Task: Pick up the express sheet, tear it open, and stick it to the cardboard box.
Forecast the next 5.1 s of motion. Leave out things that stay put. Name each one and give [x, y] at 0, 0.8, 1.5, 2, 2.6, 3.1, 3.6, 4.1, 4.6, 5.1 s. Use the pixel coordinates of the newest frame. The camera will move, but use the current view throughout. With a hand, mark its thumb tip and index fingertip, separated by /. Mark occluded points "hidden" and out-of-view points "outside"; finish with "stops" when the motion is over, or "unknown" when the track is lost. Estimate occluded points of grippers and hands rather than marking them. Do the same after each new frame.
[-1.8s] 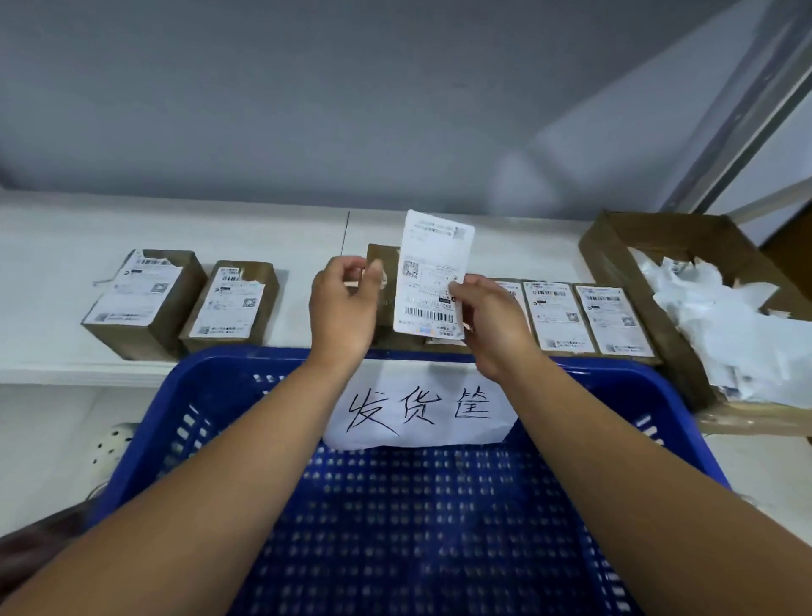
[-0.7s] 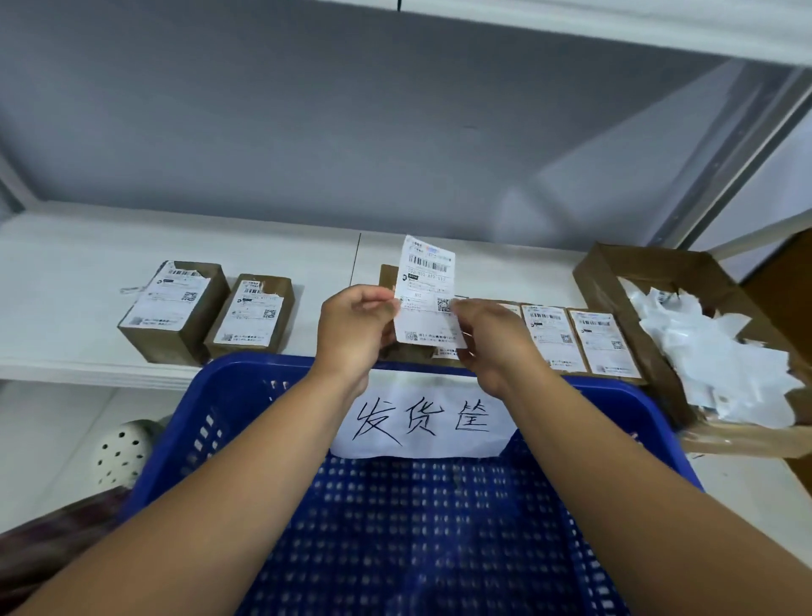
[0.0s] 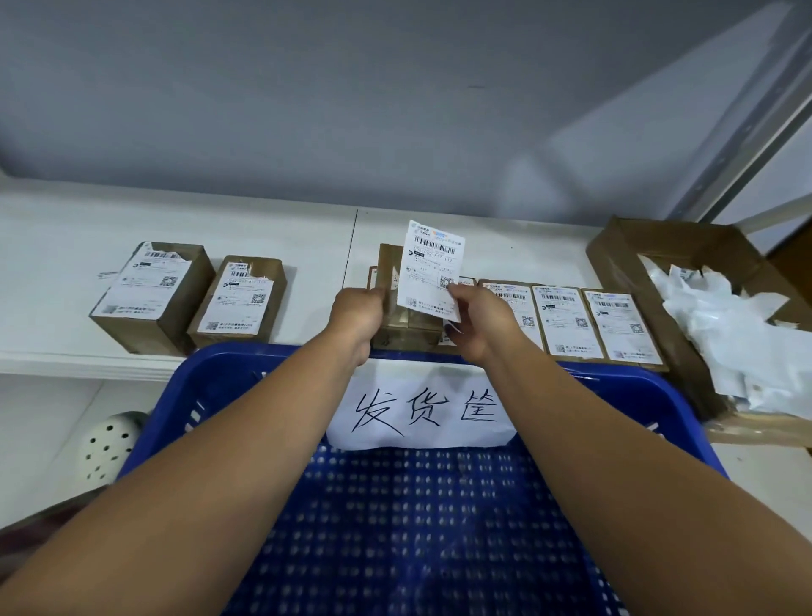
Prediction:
white express shipping label: [430, 271] [474, 361] [473, 510] [462, 519] [464, 527] [464, 528] [441, 495] [462, 519] [468, 586] outside
small taped cardboard box: [409, 298] [445, 407] [470, 548] [455, 529] [458, 546] [460, 543] [441, 515] [467, 534] [470, 604] outside
left hand: [382, 292]/[397, 303] [418, 434]/[389, 326] [419, 506]/[416, 454] [399, 504]/[400, 444] [435, 531]/[402, 449] [430, 534]/[397, 443] [405, 503]/[388, 443] [418, 522]/[411, 455] outside/[435, 458] [413, 498]/[414, 473]
right hand: [445, 294]/[441, 291] [513, 382]/[490, 384] [517, 513]/[503, 525] [504, 516]/[490, 528] [502, 520]/[494, 529] [488, 538]/[545, 459] [486, 552]/[504, 516] [491, 555]/[478, 495] [462, 583]/[526, 428] outside/[489, 465]

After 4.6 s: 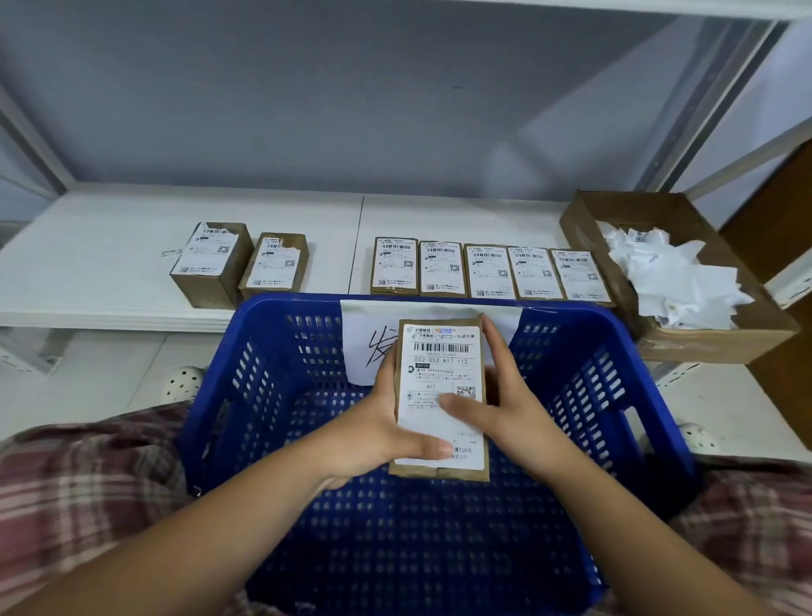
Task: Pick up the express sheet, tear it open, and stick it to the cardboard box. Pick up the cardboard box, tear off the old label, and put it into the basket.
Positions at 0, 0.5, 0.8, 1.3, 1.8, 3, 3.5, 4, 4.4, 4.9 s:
white express shipping label: [440, 395] [417, 415] [394, 402] [446, 453] [464, 408] [334, 196] [303, 209] [310, 228] [350, 256] [350, 256]
small taped cardboard box: [440, 399] [418, 419] [397, 408] [445, 456] [462, 412] [335, 204] [304, 215] [311, 231] [350, 259] [350, 259]
left hand: [454, 452]/[421, 334] [406, 348]/[407, 341] [357, 325]/[384, 338] [416, 361]/[433, 364] [463, 437]/[436, 368] [344, 254]/[347, 249] [320, 256]/[322, 263] [338, 277]/[330, 252] [320, 264]/[311, 255] [308, 281]/[277, 245]
right hand: [437, 394]/[477, 308] [433, 401]/[451, 323] [413, 439]/[427, 340] [430, 407]/[438, 368] [497, 342]/[473, 354] [380, 255]/[385, 246] [352, 275]/[357, 250] [356, 289]/[365, 279] stops

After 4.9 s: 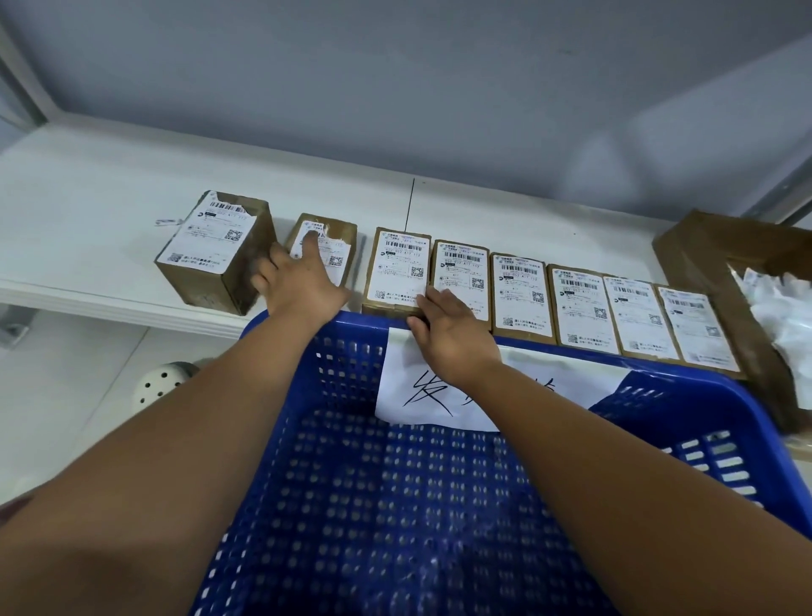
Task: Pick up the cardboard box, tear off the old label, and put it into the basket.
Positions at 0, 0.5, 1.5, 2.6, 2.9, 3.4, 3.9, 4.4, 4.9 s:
small cardboard box with orange sticker: [320, 258] [420, 221] [783, 562] [694, 561] [684, 559] [716, 565] [712, 539] [675, 540] [666, 529]
torn white shipping label: [322, 254] [416, 216] [766, 517] [676, 546] [661, 544] [723, 574] [679, 496] [684, 528] [675, 529]
left hand: [344, 289]/[309, 235] [452, 249]/[383, 179] [723, 598]/outside [618, 558]/[614, 606] [610, 540]/[587, 577] [658, 518]/[632, 582] [623, 528]/[626, 534] [615, 552]/[595, 571] [605, 526]/[584, 544]
right hand: [413, 317]/[421, 293] [456, 262]/[461, 254] outside/[656, 434] outside/[655, 468] outside/[643, 474] outside/[657, 458] outside/[671, 474] [622, 587]/[630, 486] [631, 583]/[631, 481]

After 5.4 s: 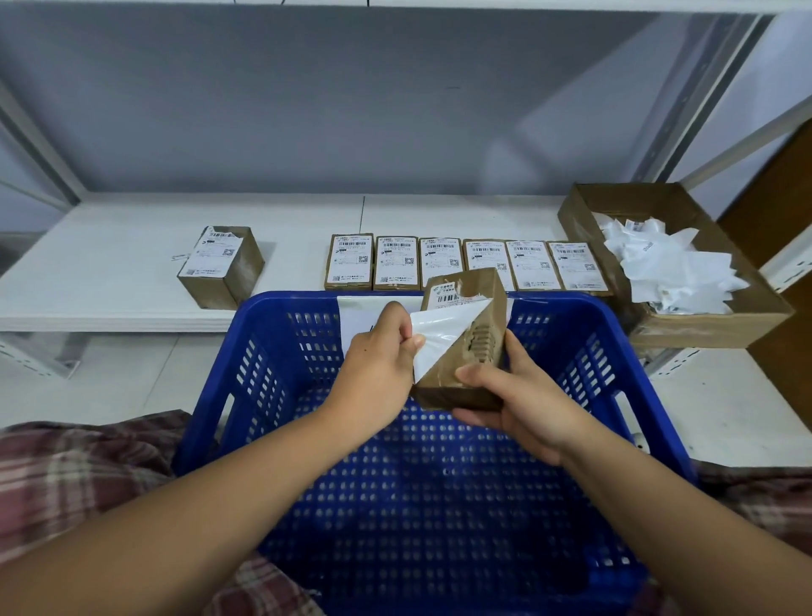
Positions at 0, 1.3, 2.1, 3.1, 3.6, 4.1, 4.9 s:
small cardboard box with orange sticker: [461, 338] [458, 325] [447, 355] [456, 376] [455, 364] [455, 362] [453, 371]
torn white shipping label: [443, 325] [442, 307] [441, 333] [440, 347] [428, 326] [411, 317] [392, 317]
left hand: [419, 331]/[410, 342] [408, 308]/[405, 317] [474, 376]/[445, 296] [442, 347]/[427, 341] [420, 317]/[425, 313] [402, 309]/[417, 299] [381, 310]/[388, 302]
right hand: [451, 370]/[463, 326] [467, 367]/[468, 316] [457, 350]/[443, 347] [447, 385]/[452, 345] [453, 376]/[452, 326] [461, 376]/[444, 329] [464, 376]/[435, 350]

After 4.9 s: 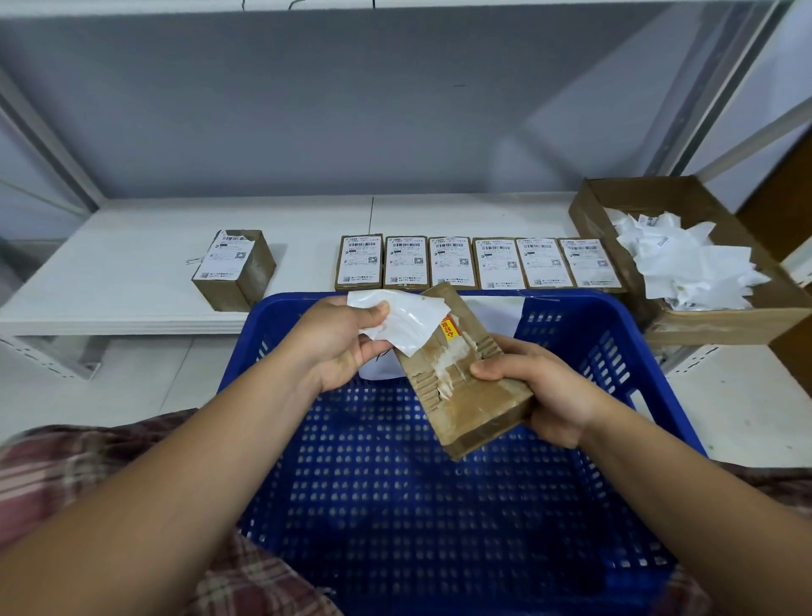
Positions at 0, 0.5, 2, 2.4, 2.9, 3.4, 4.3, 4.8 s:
small cardboard box with orange sticker: [463, 370] [462, 372] [491, 348] [466, 311] [431, 263] stops
torn white shipping label: [401, 316] [385, 313] [333, 315] [377, 286] [388, 262] [404, 265] hidden hidden
left hand: [391, 310]/[397, 302] [373, 307]/[376, 298] [358, 261]/[353, 296] [359, 280]/[376, 262] [400, 277]/[394, 255] [397, 263]/[407, 272] [523, 257]/[532, 249] [556, 275]/[571, 277]
right hand: [474, 375]/[445, 349] [476, 375]/[449, 361] [509, 349]/[497, 339] [477, 305]/[486, 303] [446, 247]/[456, 250] [446, 242]/[442, 250] [645, 247]/[639, 246] [680, 280]/[687, 260]

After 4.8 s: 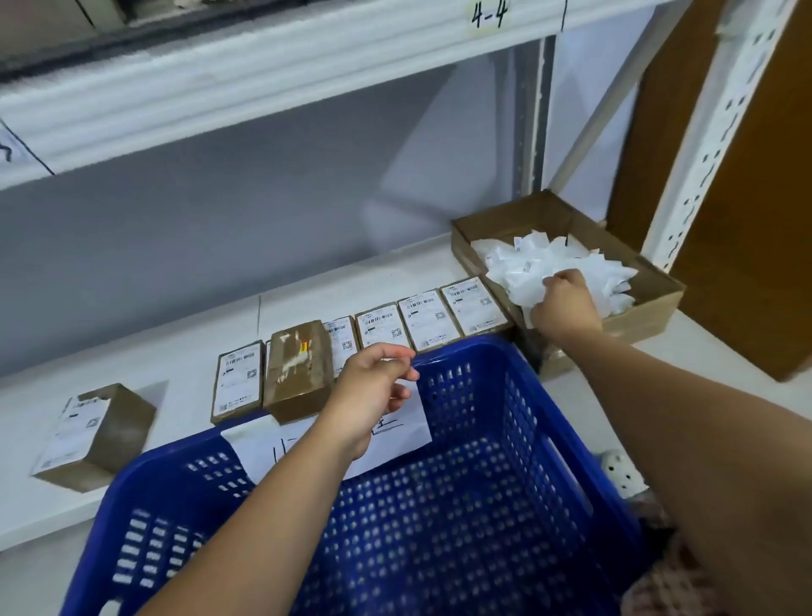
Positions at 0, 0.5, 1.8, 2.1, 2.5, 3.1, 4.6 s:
left hand: [401, 357]/[415, 355] [413, 360]/[429, 356] [403, 374]/[421, 372] [408, 377]/[425, 375] [420, 374]/[436, 374] [409, 379]/[426, 380] [353, 343]/[358, 331]
right hand: [546, 307]/[548, 283] [534, 327]/[544, 324] [545, 298]/[541, 264] [524, 333]/[533, 296] [548, 341]/[547, 327] [536, 316]/[540, 312] [434, 294]/[423, 286]

